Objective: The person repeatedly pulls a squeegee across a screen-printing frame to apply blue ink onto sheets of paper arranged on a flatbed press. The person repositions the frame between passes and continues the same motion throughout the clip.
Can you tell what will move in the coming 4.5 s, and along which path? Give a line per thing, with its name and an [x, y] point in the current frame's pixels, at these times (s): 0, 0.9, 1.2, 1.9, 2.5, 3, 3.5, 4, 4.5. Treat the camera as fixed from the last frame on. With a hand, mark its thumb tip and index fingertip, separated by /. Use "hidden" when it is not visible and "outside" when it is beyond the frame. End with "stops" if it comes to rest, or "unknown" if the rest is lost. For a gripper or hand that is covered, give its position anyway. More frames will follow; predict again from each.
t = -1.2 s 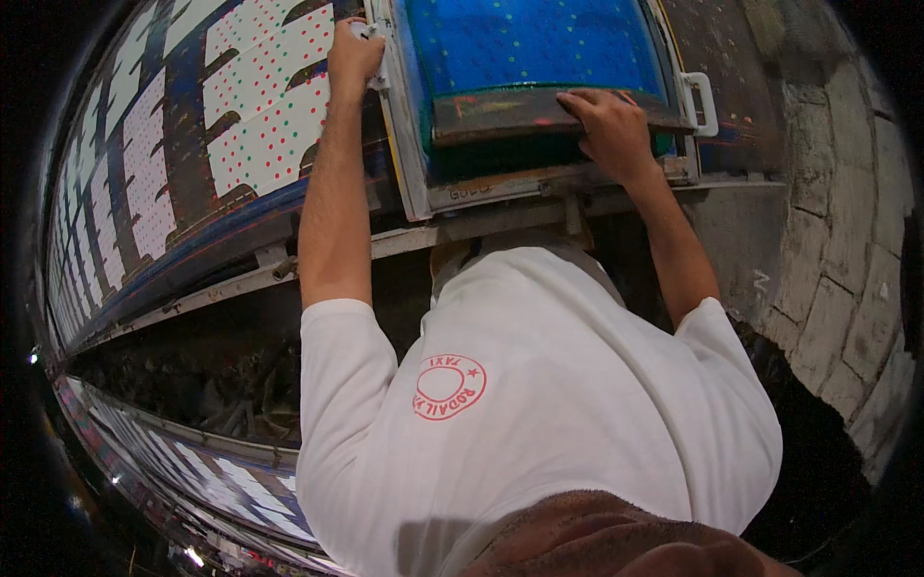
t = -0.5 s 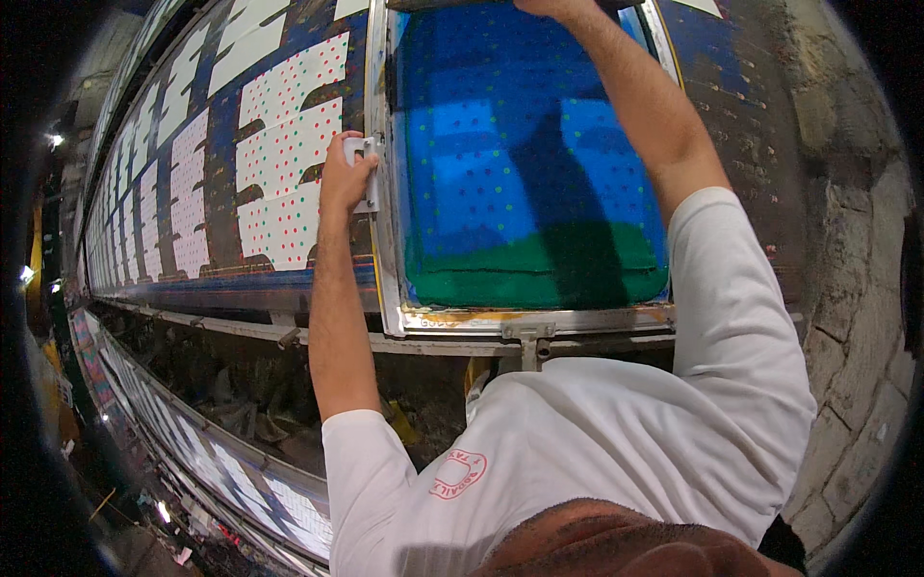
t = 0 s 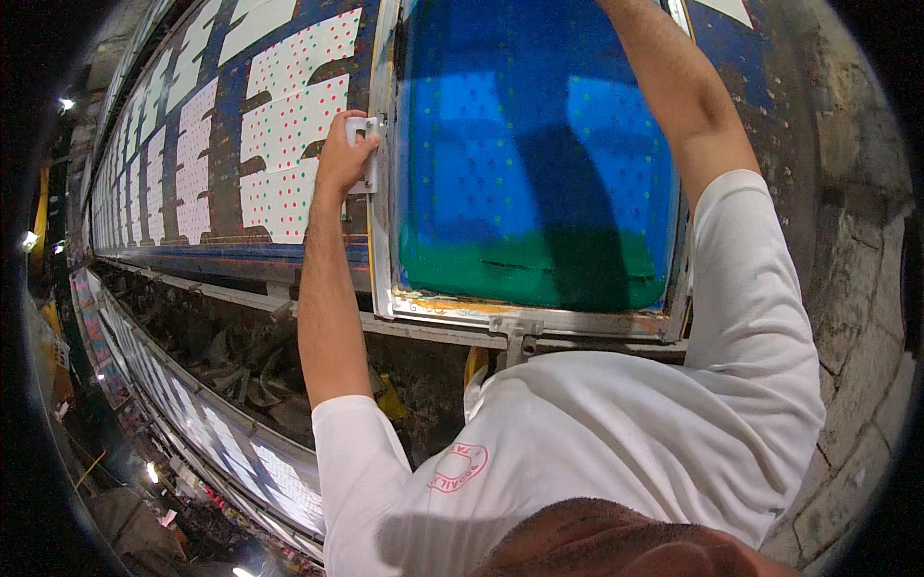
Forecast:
metal screen-printing frame with blue mesh and white handles: [531, 147] [545, 158] [542, 153] [522, 98] [503, 99] [566, 140] [595, 127] [695, 233] [621, 387]
wide paint-stained squeegee: hidden [531, 266] [524, 270] [529, 278] [529, 278] [529, 294] [545, 301] [665, 378] [657, 421]
left hand: [376, 139]/[362, 116] [392, 110]/[373, 88] [397, 107]/[374, 86] [374, 84]/[375, 72] [324, 100]/[333, 96] [342, 109]/[352, 102] [331, 77]/[336, 78] [407, 336]/[394, 309] [464, 518]/[452, 497]
right hand: outside [556, 282]/[549, 265] [562, 296]/[546, 269] [371, 414]/[356, 403] [469, 488]/[467, 476] [725, 244]/[718, 230] [743, 230]/[726, 224] [799, 253]/[788, 242] [762, 321]/[750, 302]

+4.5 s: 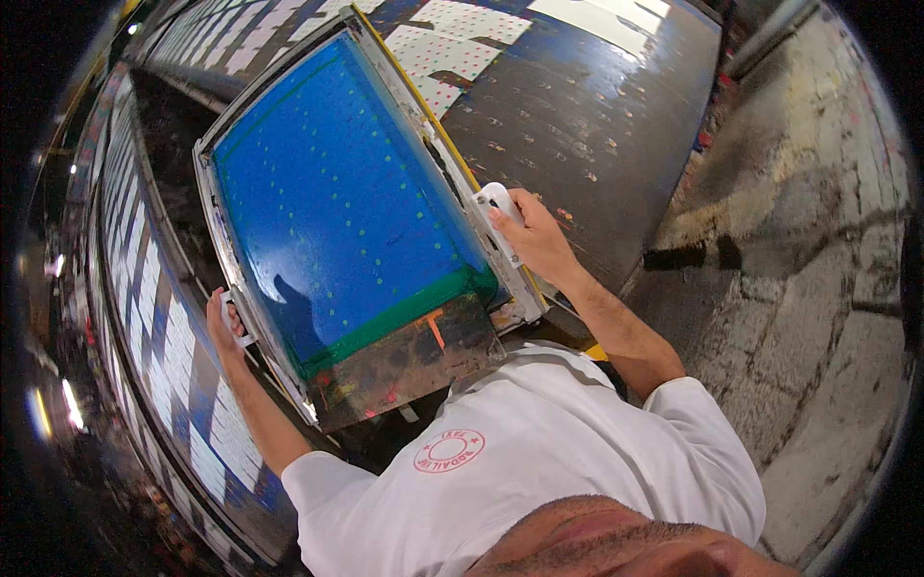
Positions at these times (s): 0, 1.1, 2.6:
metal screen-printing frame with blue mesh and white handles: [349, 213] [390, 262] [533, 75]
wide paint-stained squeegee: [409, 361] [517, 363] [636, 221]
left hand: [212, 293]/[221, 287] [294, 402]/[309, 404] [426, 263]/[426, 269]
right hand: [493, 211]/[495, 204] [528, 169]/[523, 168] [636, 30]/[623, 37]

